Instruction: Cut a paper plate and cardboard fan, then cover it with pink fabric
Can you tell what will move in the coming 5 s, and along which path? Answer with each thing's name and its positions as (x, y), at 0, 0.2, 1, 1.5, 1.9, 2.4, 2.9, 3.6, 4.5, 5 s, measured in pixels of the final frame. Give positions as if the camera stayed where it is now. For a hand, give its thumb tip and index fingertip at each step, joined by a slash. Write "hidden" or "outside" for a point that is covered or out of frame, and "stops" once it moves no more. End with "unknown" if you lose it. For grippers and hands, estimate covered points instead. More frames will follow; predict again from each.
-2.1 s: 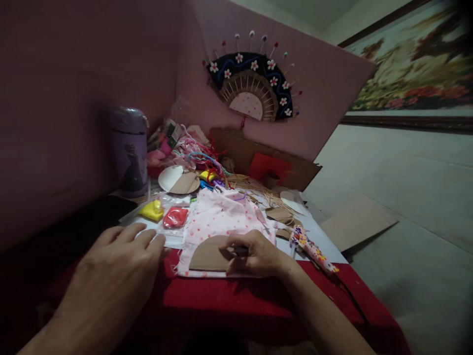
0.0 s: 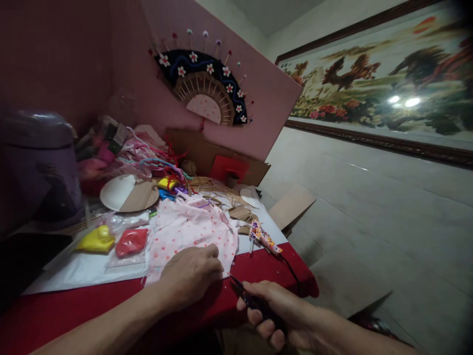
pink dotted fabric: hidden (192, 235) (191, 231) (192, 231) (193, 231) (193, 231) (195, 231) (197, 230) (205, 235) (191, 245)
dark thread snips: (253, 301) (251, 295) (244, 286) (243, 284) (242, 284) (242, 285) (252, 277) (230, 255) (253, 237) (232, 247)
right hand: (244, 281)/(240, 304) (242, 277)/(239, 298) (234, 270)/(232, 286) (237, 267)/(234, 287) (237, 269)/(234, 287) (239, 266)/(235, 286) (249, 256)/(244, 275) (228, 265)/(226, 266) (247, 230)/(243, 232) (229, 248)/(223, 227)

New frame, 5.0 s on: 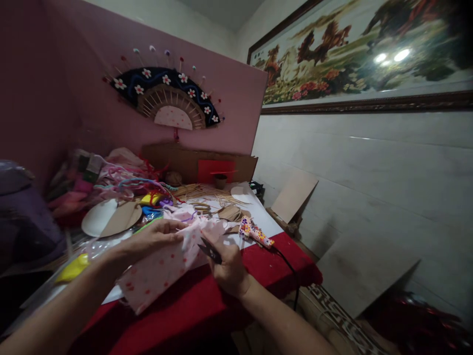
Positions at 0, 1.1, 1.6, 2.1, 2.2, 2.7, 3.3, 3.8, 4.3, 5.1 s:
pink dotted fabric: (169, 258) (182, 259) (192, 256) (201, 252) (202, 250) (201, 251) (194, 259) (201, 264) (192, 261) (177, 206)
dark thread snips: (211, 251) (225, 245) (222, 237) (227, 232) (228, 231) (227, 231) (221, 235) (222, 233) (233, 230) (215, 251)
left hand: (185, 236)/(194, 236) (187, 234)/(190, 224) (190, 238)/(189, 239) unknown
right hand: (208, 253)/(200, 234) (212, 246)/(213, 255) (207, 245)/(207, 248) (213, 237)/(211, 232) (214, 235)/(213, 226) (214, 235)/(213, 228) (208, 245)/(210, 250) (212, 245)/(213, 246) (227, 233)/(220, 241) (196, 191)/(192, 175)

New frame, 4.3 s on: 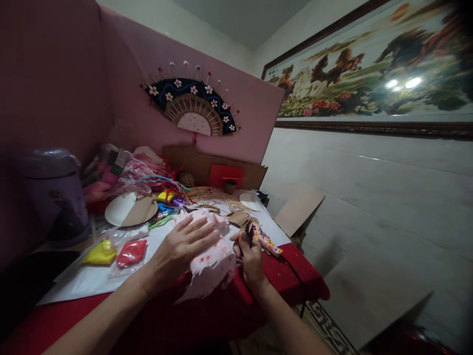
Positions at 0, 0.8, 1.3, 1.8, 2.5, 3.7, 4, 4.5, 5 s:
pink dotted fabric: (210, 256) (196, 204) (192, 217) (193, 219) (193, 218) (193, 216) (193, 215) stops
cardboard semicircle: hidden (199, 229) (179, 230) (181, 230) (181, 231) (179, 229) stops
dark thread snips: (248, 232) (229, 251) (217, 264) (215, 256) (223, 234) (224, 262) (221, 286) (209, 279) (208, 273)
left hand: (203, 245)/(222, 237) (190, 215)/(195, 208) (168, 220)/(174, 213) (169, 221)/(175, 211) (177, 224)/(182, 213) (172, 220)/(176, 209) (172, 220)/(177, 208) stops
right hand: (243, 234)/(233, 242) (214, 191)/(212, 176) (210, 234)/(199, 250) (210, 225)/(206, 240) (202, 239)/(205, 239) (222, 236)/(215, 248) (216, 261)/(206, 276) (215, 249)/(199, 264) (217, 245)/(201, 258)

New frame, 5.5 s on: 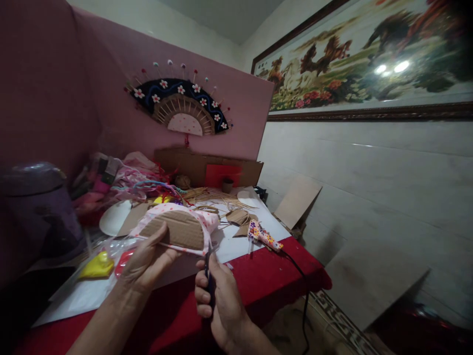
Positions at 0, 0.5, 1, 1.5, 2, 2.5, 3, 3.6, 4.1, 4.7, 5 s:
dark thread snips: (209, 274) (211, 271) (215, 269) (218, 269) (218, 270) (215, 274) (216, 271) (215, 268) (217, 265) stops
left hand: (167, 223)/(173, 210) (170, 225)/(174, 211) (174, 226)/(179, 211) (173, 228)/(176, 211) (173, 229)/(179, 214) (170, 227)/(176, 211) (170, 226)/(176, 210) (173, 228)/(179, 213) (173, 228)/(179, 213) (176, 230)/(181, 214) (177, 230)/(181, 214)
right hand: (214, 251)/(202, 263) (215, 247)/(203, 264) (217, 244)/(212, 265) (219, 244)/(215, 265) (218, 245)/(215, 268) (216, 252)/(209, 275) (215, 250)/(212, 273) (213, 248)/(208, 266) (217, 244)/(214, 261) (219, 244)/(215, 263) (221, 242)/(214, 261)

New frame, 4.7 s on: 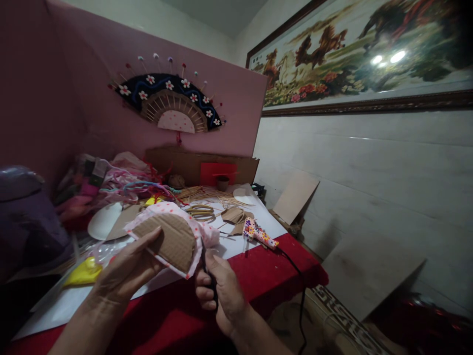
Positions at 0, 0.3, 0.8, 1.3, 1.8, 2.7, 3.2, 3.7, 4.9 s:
cardboard semicircle: (171, 241) (171, 241) (171, 242) (171, 244) (170, 245) (170, 246) (171, 247) (172, 252) (171, 255)
left hand: (165, 233)/(170, 216) (166, 233)/(170, 216) (167, 234)/(172, 217) (167, 235)/(172, 219) (164, 234)/(170, 219) (168, 236)/(174, 221) (170, 238)/(176, 224) (173, 240)/(178, 228) (172, 241)/(181, 228)

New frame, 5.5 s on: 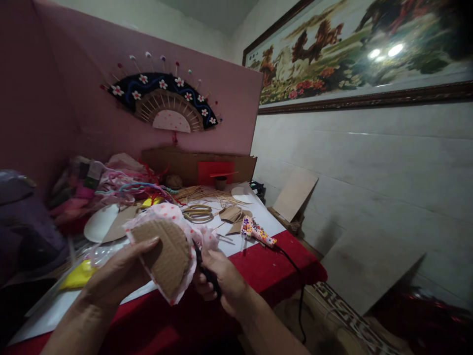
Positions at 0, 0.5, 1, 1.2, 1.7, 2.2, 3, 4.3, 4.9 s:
dark thread snips: (204, 267) (205, 264) (205, 264) (206, 264) (205, 264) (205, 263) (224, 275) (210, 262) (209, 265)
right hand: (201, 245)/(198, 265) (202, 243)/(198, 261) (204, 242)/(198, 261) (203, 242)/(200, 262) (203, 241)/(201, 261) (201, 240)/(200, 261) (222, 252)/(212, 283) (204, 237)/(198, 258) (203, 238)/(190, 256)

